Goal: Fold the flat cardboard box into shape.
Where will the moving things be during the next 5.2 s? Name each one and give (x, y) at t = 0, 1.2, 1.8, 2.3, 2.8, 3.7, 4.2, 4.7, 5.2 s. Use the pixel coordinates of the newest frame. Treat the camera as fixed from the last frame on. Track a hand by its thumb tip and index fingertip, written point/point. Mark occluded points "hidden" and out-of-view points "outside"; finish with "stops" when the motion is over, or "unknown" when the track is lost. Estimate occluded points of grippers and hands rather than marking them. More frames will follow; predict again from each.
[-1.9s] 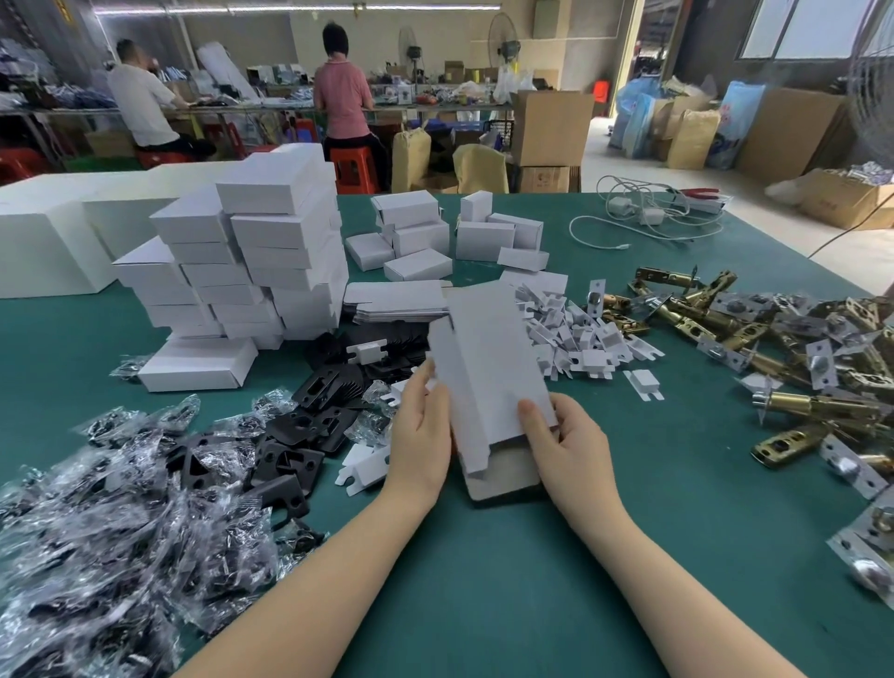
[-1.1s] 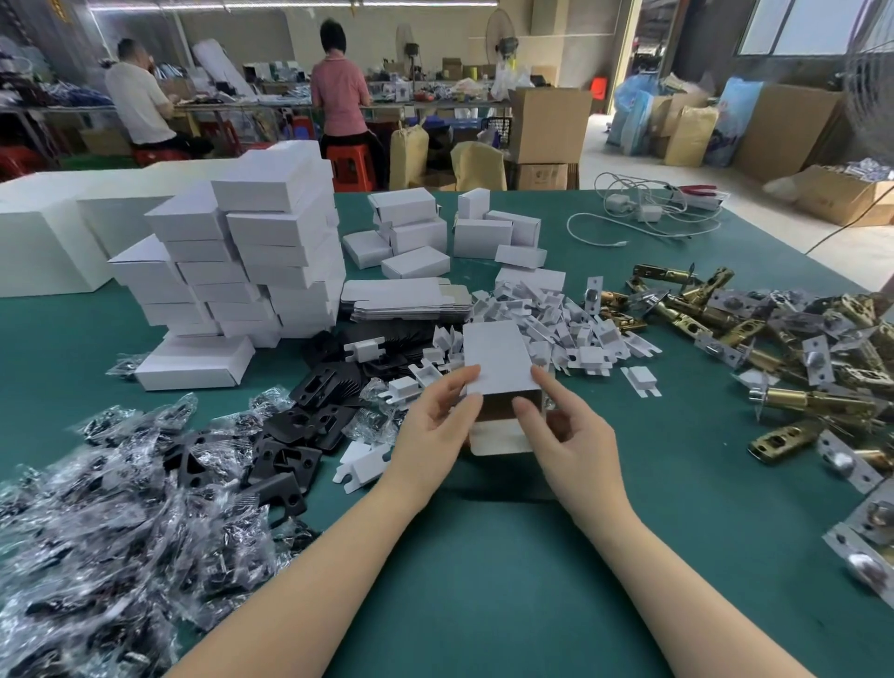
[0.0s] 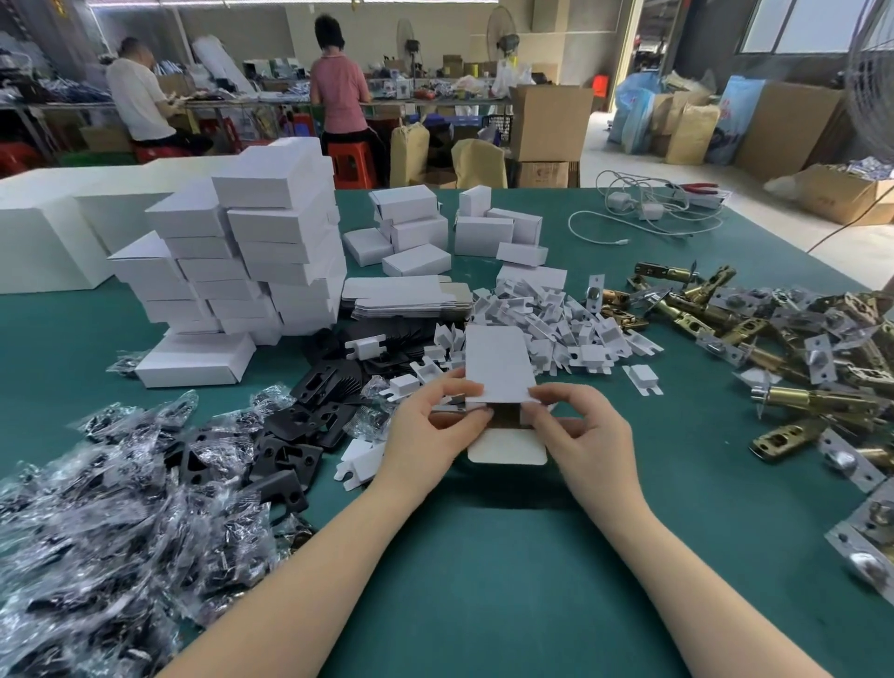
white cardboard box: (500, 384) (500, 378) (502, 370) (497, 378) (485, 415) (485, 409) (483, 413) (528, 350) (522, 379)
left hand: (491, 411)/(488, 392) (504, 401)/(501, 403) (500, 414)/(496, 372) (508, 445)/(497, 351) (496, 454)/(486, 367) (502, 446)/(479, 357) (495, 447)/(492, 363) (498, 397)/(447, 330) (519, 452)/(505, 359)
right hand: (530, 405)/(532, 389) (530, 404)/(527, 405) (522, 404)/(543, 372) (541, 385)/(557, 352) (531, 398)/(538, 376) (520, 407)/(531, 356) (514, 407)/(532, 358) (556, 388)/(572, 364) (489, 442)/(517, 385)

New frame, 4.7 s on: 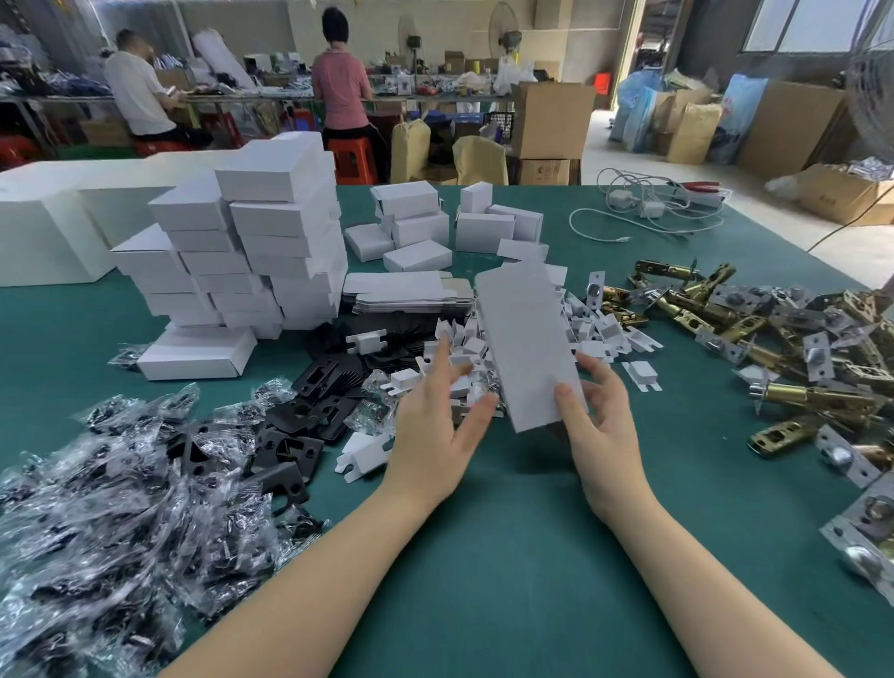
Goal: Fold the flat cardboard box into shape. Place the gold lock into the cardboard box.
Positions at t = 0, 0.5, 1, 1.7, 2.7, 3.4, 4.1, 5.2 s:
white cardboard box: (528, 345) (521, 374) (522, 381) (502, 369) (516, 380) (518, 379) (511, 391) (510, 379)
gold lock latch: (786, 433) (786, 433) (786, 433) (786, 433) (804, 362) (707, 296) (520, 333) hidden
left hand: (498, 391)/(448, 324) (518, 446)/(505, 354) (516, 419)/(495, 353) (493, 396)/(482, 359) (492, 405)/(489, 367) (496, 409)/(490, 370) (506, 415)/(492, 373) (437, 395)/(444, 362)
right hand: (556, 383)/(571, 360) (488, 436)/(516, 380) (520, 406)/(545, 364) (682, 398)/(662, 360) (803, 385)/(799, 359) (723, 251)/(737, 241) (509, 338)/(525, 322) (515, 399)/(523, 375)

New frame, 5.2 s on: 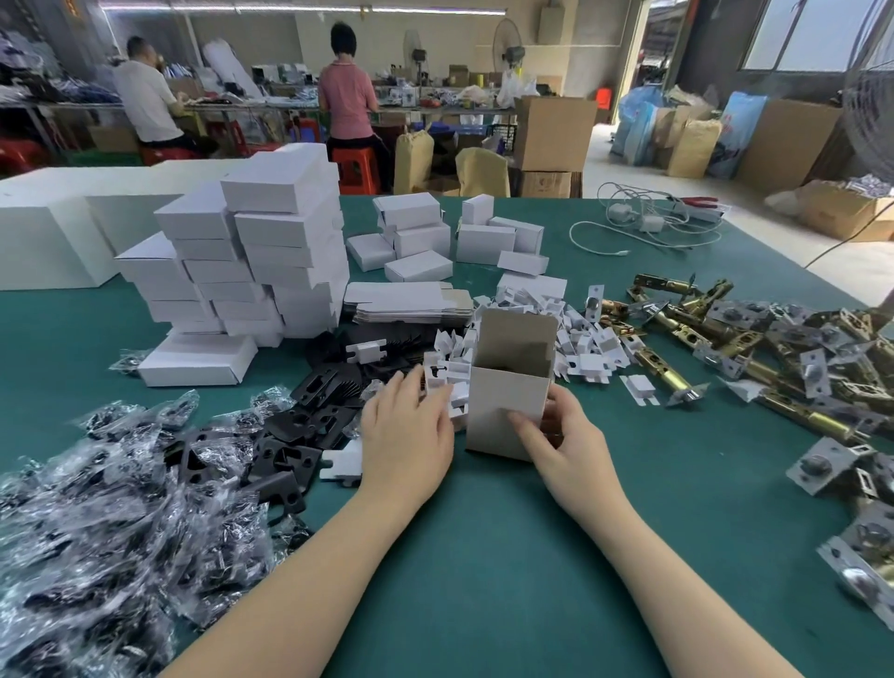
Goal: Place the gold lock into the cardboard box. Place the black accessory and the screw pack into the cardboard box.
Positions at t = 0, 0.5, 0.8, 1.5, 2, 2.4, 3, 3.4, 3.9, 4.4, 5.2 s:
clear screw pack: hidden (552, 401) (554, 401) (580, 407) stops
left hand: (436, 406)/(443, 374) (493, 419)/(488, 379) (482, 413)/(473, 359) (485, 414)/(476, 364) (483, 414)/(478, 363) (488, 422)/(482, 381) (484, 411)/(484, 362) (482, 408)/(487, 365) (479, 410)/(484, 366) (471, 398)/(473, 356) (327, 386)/(334, 368)
right hand: (514, 412)/(522, 388) (533, 409)/(513, 397) (533, 411)/(533, 395) (555, 375)/(542, 341) (538, 375)/(531, 350) (528, 389)/(528, 361) (540, 366)/(531, 350) (578, 303)/(595, 262) (537, 351)/(517, 320) (485, 418)/(519, 371) (485, 422)/(514, 380)

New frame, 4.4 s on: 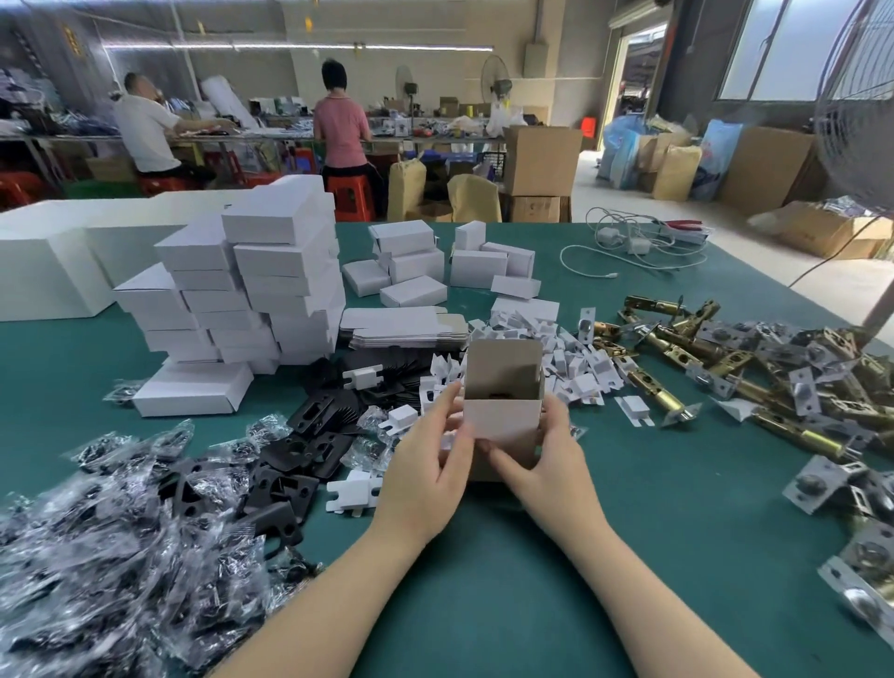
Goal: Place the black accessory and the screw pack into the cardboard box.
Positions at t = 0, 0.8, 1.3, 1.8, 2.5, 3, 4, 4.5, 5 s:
black strike plate: hidden hidden (359, 345) (362, 363) (367, 361) (361, 345) (514, 376) hidden hidden
left hand: (468, 423)/(469, 381) (324, 413)/(331, 395) (347, 344)/(356, 333) (363, 342)/(368, 346) (374, 382)/(377, 338) (361, 333)/(372, 334) (497, 370)/(523, 355) (509, 371)/(535, 388) (195, 407)/(180, 415)

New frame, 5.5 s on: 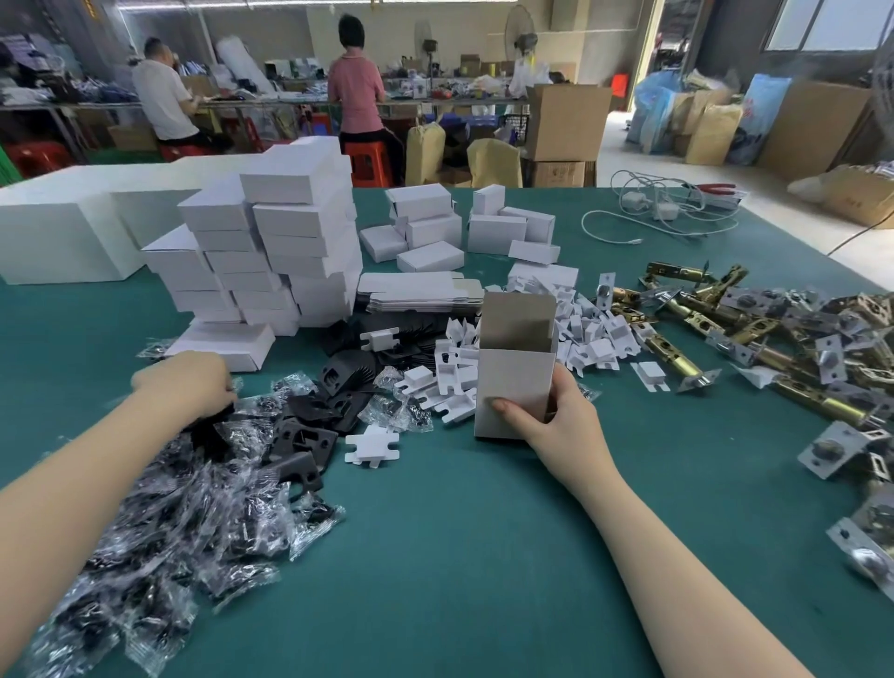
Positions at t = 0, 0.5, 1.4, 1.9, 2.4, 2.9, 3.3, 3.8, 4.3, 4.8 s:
white cardboard box: (515, 373) (514, 372) (520, 380) (522, 379) (527, 375) (514, 380) (505, 389) (508, 391) (507, 395) (508, 399)
left hand: (228, 391)/(218, 400) (327, 302)/(318, 286) (518, 340)/(516, 340) (499, 355)/(512, 347) (514, 370)/(523, 342) (488, 376)/(481, 325) (475, 367)/(496, 356) (479, 353)/(471, 295) (487, 385)/(491, 362) (491, 371)/(489, 353)
right hand: (494, 401)/(520, 365) (495, 401)/(522, 362) (493, 399)/(519, 368) (493, 402)/(519, 370) (501, 404)/(517, 373) (532, 377)/(555, 328) (539, 366)/(521, 360) (536, 356)/(542, 331) (518, 383)/(533, 371) (526, 376)/(528, 354)

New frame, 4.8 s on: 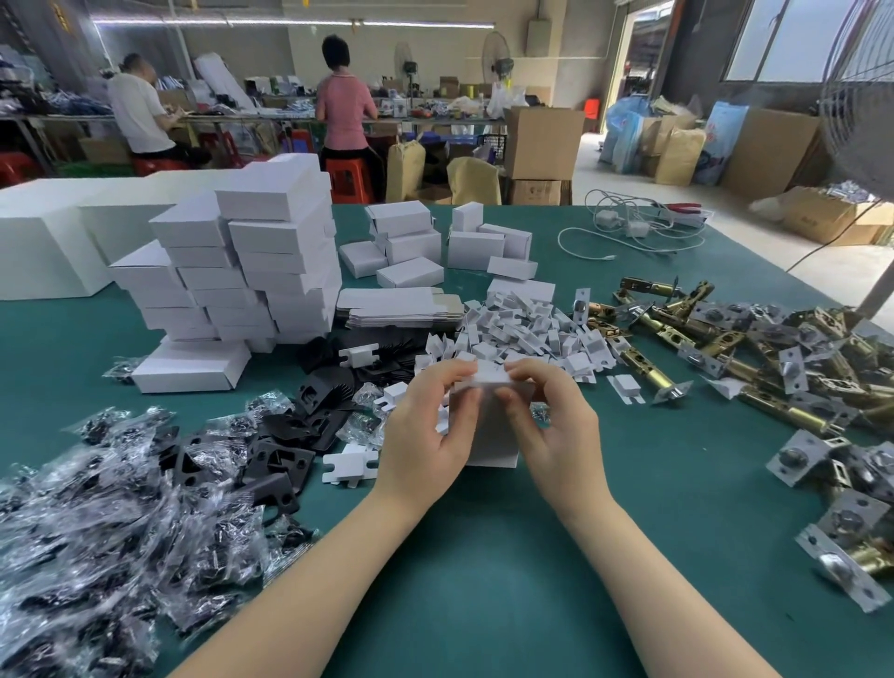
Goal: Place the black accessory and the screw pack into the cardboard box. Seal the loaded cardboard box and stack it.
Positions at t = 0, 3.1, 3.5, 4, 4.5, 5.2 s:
white cardboard box: (489, 415) (141, 241) stops
left hand: (471, 388)/(469, 369) (123, 233)/(111, 248) (191, 203)/(139, 157) (468, 430)/(476, 400) (454, 401)/(469, 397) (447, 412)/(468, 406)
right hand: (506, 392)/(508, 370) (468, 446)/(494, 382) (469, 444)/(484, 390) (485, 445)/(473, 412) (469, 311)/(464, 288) (448, 314)/(436, 322)

